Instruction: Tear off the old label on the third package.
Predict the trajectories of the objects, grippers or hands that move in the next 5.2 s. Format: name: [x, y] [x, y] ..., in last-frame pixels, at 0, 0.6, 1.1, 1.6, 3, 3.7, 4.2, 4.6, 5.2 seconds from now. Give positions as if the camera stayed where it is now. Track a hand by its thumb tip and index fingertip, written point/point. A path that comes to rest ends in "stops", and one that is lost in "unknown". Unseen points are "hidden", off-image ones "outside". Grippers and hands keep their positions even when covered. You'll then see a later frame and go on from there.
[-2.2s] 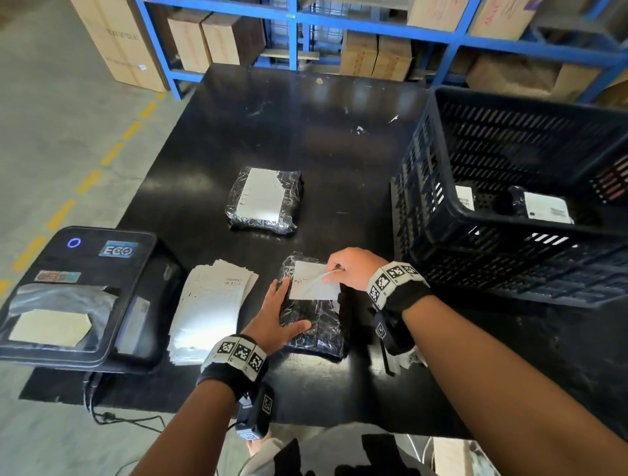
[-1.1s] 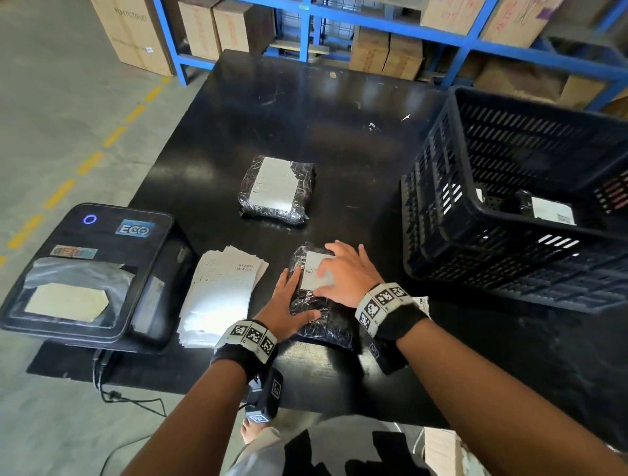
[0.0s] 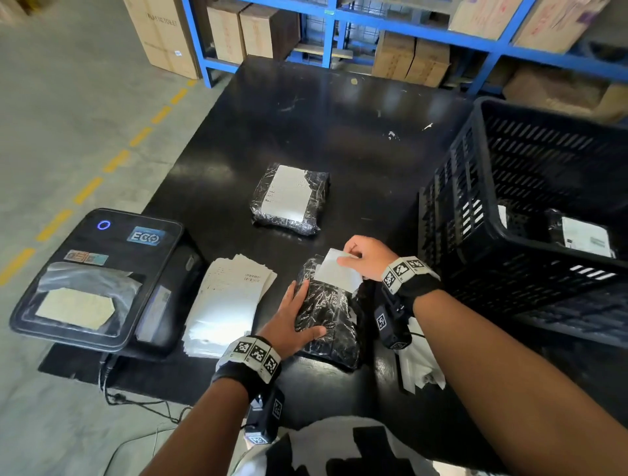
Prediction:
old white shipping label: [339, 271] [340, 278] [336, 275] [334, 271] [341, 263] [397, 162] [394, 272] [428, 319] [426, 341]
left hand: [326, 329]/[306, 279] [326, 328]/[306, 279] [340, 316]/[310, 266] [338, 316]/[310, 265] [345, 331]/[315, 276] stops
right hand: [339, 261]/[346, 256] [342, 268]/[351, 258] [334, 290]/[342, 278] [338, 271]/[347, 273] [346, 265]/[346, 258] [403, 155]/[403, 160] [394, 275]/[416, 255] [423, 327]/[444, 316] [437, 353]/[432, 334]

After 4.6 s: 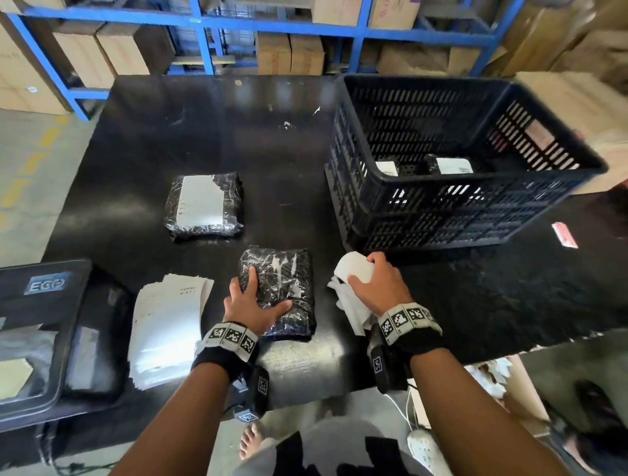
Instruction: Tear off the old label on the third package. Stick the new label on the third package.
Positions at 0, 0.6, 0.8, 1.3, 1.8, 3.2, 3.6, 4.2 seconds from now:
old white shipping label: [353, 268] [360, 288] [360, 287] [358, 287] [361, 288] [354, 293] [354, 293] hidden
new white shipping label: [167, 328] [167, 328] [167, 328] [167, 328] [167, 328] [167, 328] [170, 319] [218, 273]
left hand: [291, 302]/[251, 266] [290, 302]/[252, 267] [290, 302]/[252, 266] [290, 301]/[252, 266] [291, 302]/[252, 266] [189, 329]/[151, 306] [183, 337]/[142, 310] [197, 293]/[177, 262]
right hand: [352, 276]/[367, 262] [372, 295]/[364, 282] [368, 298]/[377, 276] [362, 302]/[370, 290] [369, 302]/[374, 289] [178, 318]/[201, 327] [192, 309]/[206, 322] [235, 247]/[239, 259]

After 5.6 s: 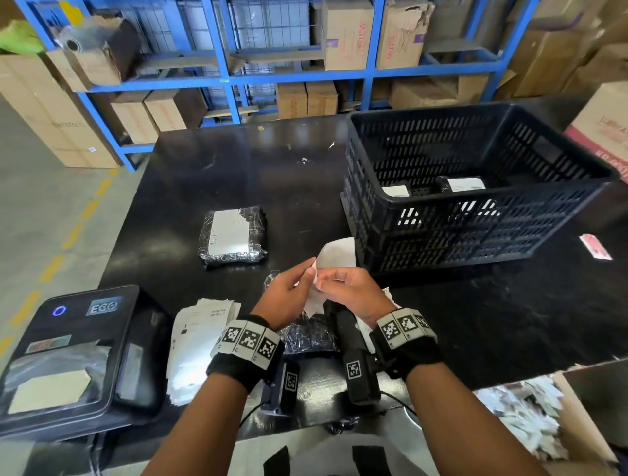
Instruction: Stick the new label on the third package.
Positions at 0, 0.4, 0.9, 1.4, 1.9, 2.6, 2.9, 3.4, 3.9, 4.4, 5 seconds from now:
new white shipping label: [330, 272] [326, 272] [320, 275] [321, 277] [309, 255] [284, 270] [285, 271] [302, 274] [285, 274] [282, 272] [292, 303]
white label backing paper: hidden hidden [330, 268] [363, 277] [417, 282] [364, 303] [362, 303] [345, 304] stops
left hand: [312, 268]/[324, 256] [314, 270]/[315, 272] [306, 266]/[312, 273] [284, 260]/[288, 270] [265, 249]/[271, 258] [274, 261]/[277, 271] [273, 264]/[278, 273] [289, 276]/[284, 278] [295, 312]/[267, 273] [277, 303]/[262, 276] [278, 302]/[281, 280]
right hand: [315, 281]/[311, 281] [318, 272]/[312, 273] [318, 272]/[316, 275] [396, 283]/[387, 288] [449, 292]/[444, 302] [377, 317]/[377, 313] [386, 304]/[384, 309] [320, 242]/[317, 254] [309, 249]/[308, 241] [303, 255]/[301, 251] [313, 276]/[313, 271]

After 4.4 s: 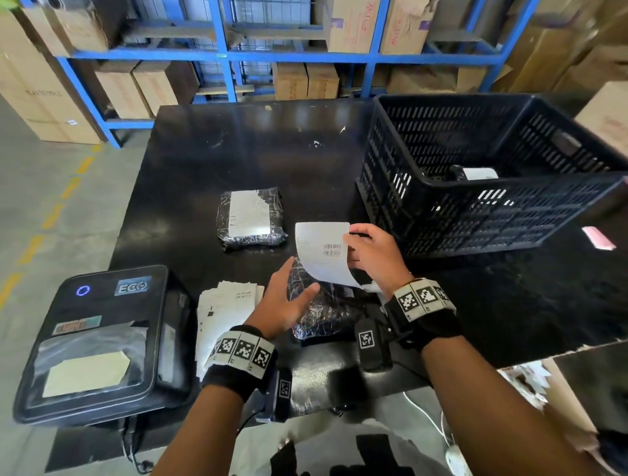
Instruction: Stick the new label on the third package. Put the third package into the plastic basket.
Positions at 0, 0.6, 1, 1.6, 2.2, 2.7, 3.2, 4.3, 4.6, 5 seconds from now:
new white shipping label: [325, 253] [327, 286] [326, 285] [327, 288] [327, 290] [327, 290] [327, 290] [328, 289] [324, 285] [323, 282]
left hand: [322, 285]/[299, 258] [314, 284]/[315, 262] [315, 282]/[313, 262] [315, 284]/[310, 262] [318, 288]/[310, 267] [307, 279]/[294, 260] [316, 297]/[307, 275] [308, 320]/[298, 295] [297, 307]/[294, 292] [295, 304]/[291, 293]
right hand: [345, 237]/[343, 233] [346, 259]/[344, 255] [342, 261]/[341, 257] [339, 263]/[339, 259] [340, 263]/[345, 256] [337, 269]/[333, 256] [337, 281]/[336, 265] [352, 291]/[353, 302] [352, 288]/[349, 296] [350, 289]/[346, 294]

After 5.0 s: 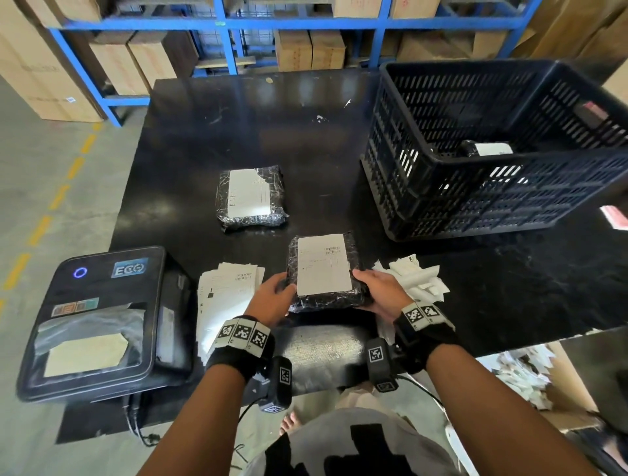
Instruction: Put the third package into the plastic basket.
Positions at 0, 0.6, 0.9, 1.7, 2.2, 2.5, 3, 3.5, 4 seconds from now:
black plastic-wrapped package: [325, 271] hidden hidden hidden hidden hidden hidden [508, 142] [508, 142]
new white shipping label: [324, 264] hidden hidden hidden hidden hidden hidden [512, 139] [512, 139]

